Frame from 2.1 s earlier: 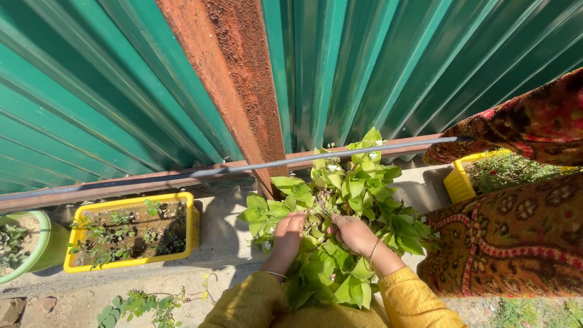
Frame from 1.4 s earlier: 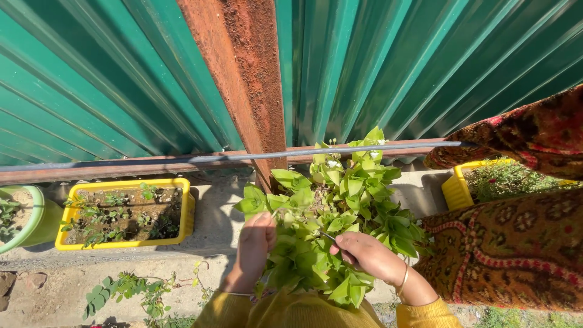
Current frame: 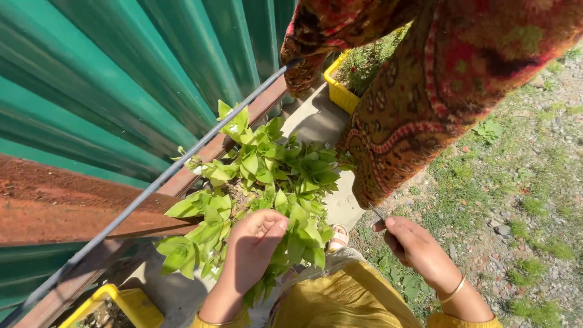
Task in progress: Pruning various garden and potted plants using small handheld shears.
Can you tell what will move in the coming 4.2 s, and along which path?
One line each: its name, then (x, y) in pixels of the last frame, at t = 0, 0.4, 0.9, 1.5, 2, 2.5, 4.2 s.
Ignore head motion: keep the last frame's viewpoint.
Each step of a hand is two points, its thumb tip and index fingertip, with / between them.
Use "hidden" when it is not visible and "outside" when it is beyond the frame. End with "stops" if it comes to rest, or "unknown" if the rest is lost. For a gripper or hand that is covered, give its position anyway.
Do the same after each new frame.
small handheld shears: (380, 217) (404, 201) (447, 27) (468, 38) (500, 90) outside hidden
red-brown patterned blanket with white backing: (433, 77) (433, 77) outside outside (364, 9) (364, 9) outside
left hand: (284, 227)/(287, 228) (384, 186)/(347, 148) (452, 96)/(432, 89) (394, 137)/(378, 122) (475, 154)/(475, 150) (557, 124)/(557, 124) outside
right hand: (392, 220)/(377, 231) (420, 201)/(406, 215) (457, 40)/(444, 51) (467, 48)/(462, 48) (496, 106)/(487, 113) outside/(575, 114) unknown

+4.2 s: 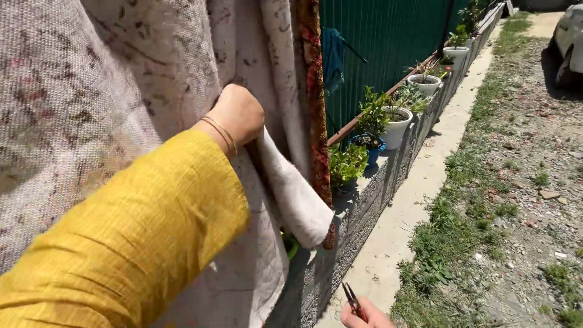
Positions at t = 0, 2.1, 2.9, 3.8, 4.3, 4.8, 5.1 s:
small handheld shears: hidden (307, 193) (192, 302) (197, 312) (200, 317) (190, 317) hidden
red-brown patterned blanket with white backing: (173, 118) outside stops
left hand: (246, 136)/(242, 130) outside (182, 302)/(185, 305) (159, 321)/(162, 322) (170, 322)/(169, 319) (181, 325)/(185, 327) (175, 325)/outside

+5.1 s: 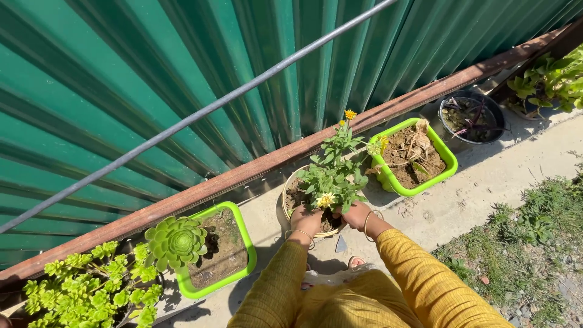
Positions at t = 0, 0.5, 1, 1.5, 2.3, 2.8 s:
left hand: (317, 209)/(316, 212) (311, 213)/(310, 216) (322, 197)/(322, 196) (329, 192)/(329, 196) (319, 265)/(315, 268) (359, 174)/(347, 163)
right hand: (340, 213)/(338, 219) (338, 211)/(338, 217) (344, 212)/(343, 211) (344, 196)/(345, 209) (373, 209)/(372, 220) (378, 207)/(375, 219)

